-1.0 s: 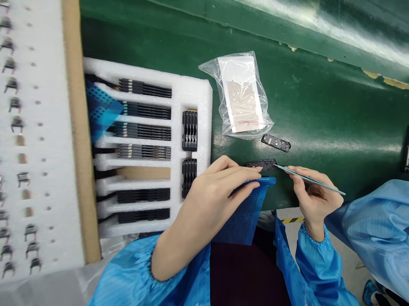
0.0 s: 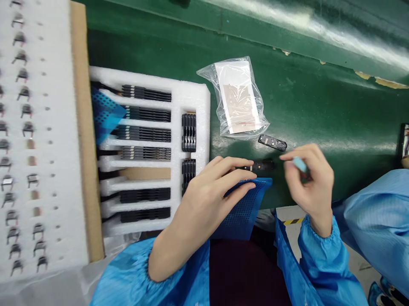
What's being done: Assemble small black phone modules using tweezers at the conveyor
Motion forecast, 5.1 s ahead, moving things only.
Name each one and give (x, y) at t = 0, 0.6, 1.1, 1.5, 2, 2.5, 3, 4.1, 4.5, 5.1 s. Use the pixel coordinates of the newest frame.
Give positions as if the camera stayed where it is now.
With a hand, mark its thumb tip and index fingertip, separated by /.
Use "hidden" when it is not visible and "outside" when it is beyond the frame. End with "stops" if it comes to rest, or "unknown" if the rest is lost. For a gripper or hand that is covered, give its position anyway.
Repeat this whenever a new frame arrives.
light blue tweezers: (299, 164) (305, 145) (311, 157) (318, 171) (297, 176) (297, 185) (296, 188) (296, 189) (305, 176) (305, 176)
small black phone module: (260, 165) (271, 149) (275, 143) stops
left hand: (251, 179)/(256, 180) (249, 175)/(254, 175) (251, 178)/(256, 180) (252, 181)/(255, 182) (241, 178)/(252, 178) (245, 178)/(249, 179) (245, 176)/(251, 179) (245, 177)/(252, 179) (251, 182)/(261, 182) (251, 182)/(260, 181)
right hand: (289, 164)/(282, 165) (275, 149)/(276, 154) unknown

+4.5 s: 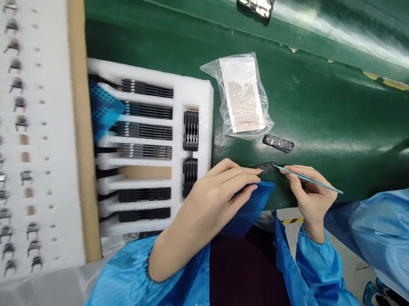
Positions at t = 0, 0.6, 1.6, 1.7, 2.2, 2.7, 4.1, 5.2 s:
light blue tweezers: (308, 178) (308, 178) (308, 173) (278, 162) (321, 149) (337, 145) (305, 201) (303, 202)
small black phone module: (265, 168) (265, 168) (265, 168) (264, 170) (279, 146) (281, 141) stops
right hand: (289, 175)/(289, 170) (287, 174)/(285, 169) (294, 170)/(282, 170) (271, 168)/(267, 163) (288, 150)/(289, 154) (320, 151)/(300, 146) (273, 199)/(280, 190) (271, 200)/(280, 190)

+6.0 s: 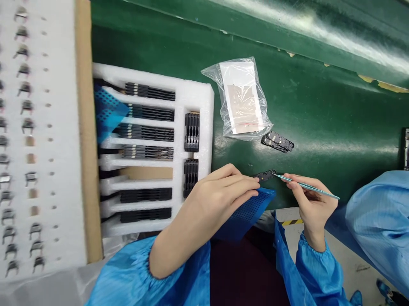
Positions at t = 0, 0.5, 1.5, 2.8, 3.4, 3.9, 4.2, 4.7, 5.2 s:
light blue tweezers: (307, 186) (305, 185) (300, 190) (277, 169) (285, 164) (300, 140) (299, 136) (313, 148) (332, 164)
blue film sheet of adhesive dots: (248, 216) (248, 214) (247, 215) (239, 225) (238, 226) (239, 227) (240, 226) (251, 219) (280, 195)
small black phone module: (265, 176) (265, 176) (265, 176) (268, 174) (277, 170) (277, 141) (276, 142) (277, 141) (316, 147)
small black phone module: (274, 145) (274, 145) (274, 145) (274, 145) (274, 145) (274, 145) (274, 145) (277, 144) (317, 151)
left hand: (255, 190)/(262, 187) (256, 189)/(261, 188) (256, 188)/(262, 186) (246, 206)/(245, 203) (243, 204)/(247, 204) (242, 204)/(246, 206) (243, 204)/(247, 207) (252, 192)/(256, 196) (256, 134)/(256, 113)
right hand: (289, 182)/(291, 178) (287, 181)/(288, 177) (285, 187)/(288, 181) (274, 176)/(274, 178) (280, 174)/(280, 171) (286, 142)/(284, 145) (282, 140)/(282, 136) (281, 146)/(278, 143) (307, 161)/(309, 156)

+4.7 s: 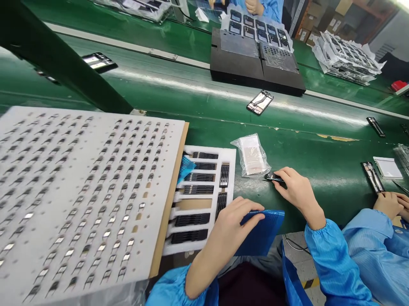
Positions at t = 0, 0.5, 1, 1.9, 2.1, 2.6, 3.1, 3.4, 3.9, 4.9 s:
light blue tweezers: (296, 179) (308, 187) (249, 223) (253, 211) (254, 210) (255, 207) (274, 200) (276, 197) (276, 195) (285, 191)
blue film sheet of adhesive dots: (262, 232) (279, 211) stops
small black phone module: (273, 177) (296, 177) (236, 208) hidden hidden hidden hidden hidden hidden hidden
small black phone module: (273, 178) (296, 179) (236, 210) hidden hidden hidden hidden hidden hidden hidden
left hand: (261, 211)/(264, 213) (260, 173)/(260, 162) (237, 208)/(241, 199) (190, 204)/(202, 194) (192, 191)/(202, 187) (196, 187)/(203, 195) (237, 180)/(241, 180) (248, 178)/(249, 176) (247, 181)/(250, 182) (273, 221)/(274, 204)
right hand: (277, 180)/(274, 178) (293, 187)/(295, 184) (243, 213)/(239, 202) (249, 202)/(246, 194) (251, 200)/(248, 193) (252, 199)/(248, 192) (270, 190)/(266, 186) (274, 187)/(270, 183) (275, 186)/(270, 182) (280, 186)/(277, 182)

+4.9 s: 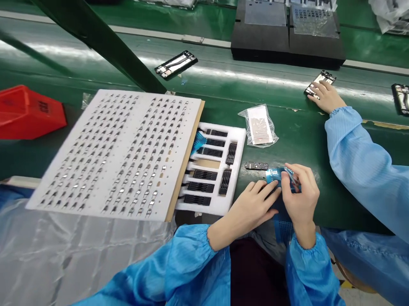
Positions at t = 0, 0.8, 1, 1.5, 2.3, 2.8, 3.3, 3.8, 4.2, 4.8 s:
light blue tweezers: (292, 178) (310, 216) (314, 210) (328, 190) (293, 191) (290, 194) (290, 194) (299, 174) (290, 171) (289, 171)
blue film sheet of adhesive dots: (281, 200) (275, 206) (263, 215) (252, 203) (246, 196) (244, 198) (243, 198) (251, 192) (243, 196) (243, 195)
left hand: (277, 208)/(281, 191) (266, 202)/(270, 194) (262, 204)/(265, 201) (253, 191)/(256, 191) (251, 187)/(253, 187) (250, 189)/(252, 187) (251, 188)/(253, 187) (252, 187)/(258, 186) (249, 180)/(256, 179) (250, 178)/(255, 178)
right hand: (287, 173)/(285, 168) (290, 204)/(289, 197) (286, 209)/(289, 192) (328, 186)/(296, 181) (261, 197)/(263, 182) (260, 196)/(258, 183) (261, 194)/(258, 183) (275, 172)/(276, 173) (270, 169)/(270, 166) (271, 169)/(270, 166)

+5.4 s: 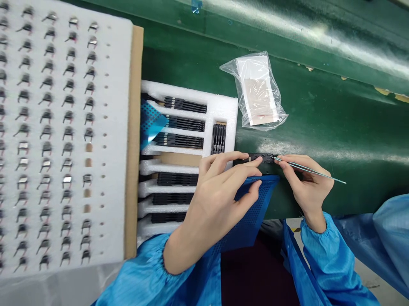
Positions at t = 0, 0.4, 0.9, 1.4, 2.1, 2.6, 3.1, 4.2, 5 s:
light blue tweezers: (309, 170) (319, 150) (283, 144) (315, 147) (315, 180) (311, 176) (313, 188) (321, 175) (308, 163)
small black phone module: (262, 158) (262, 158) (258, 159) (288, 151) stops
left hand: (253, 179)/(263, 179) (252, 178)/(261, 178) (251, 171)/(254, 173) (252, 172)/(253, 177) (253, 177)/(258, 176) stops
right hand: (280, 164)/(280, 160) (303, 158)/(287, 155) (267, 155)/(266, 160) (304, 152)/(301, 151) (316, 175)/(296, 179) (277, 184)/(280, 177) (274, 189)/(275, 178) (286, 173)/(290, 169) (284, 162)/(284, 158)

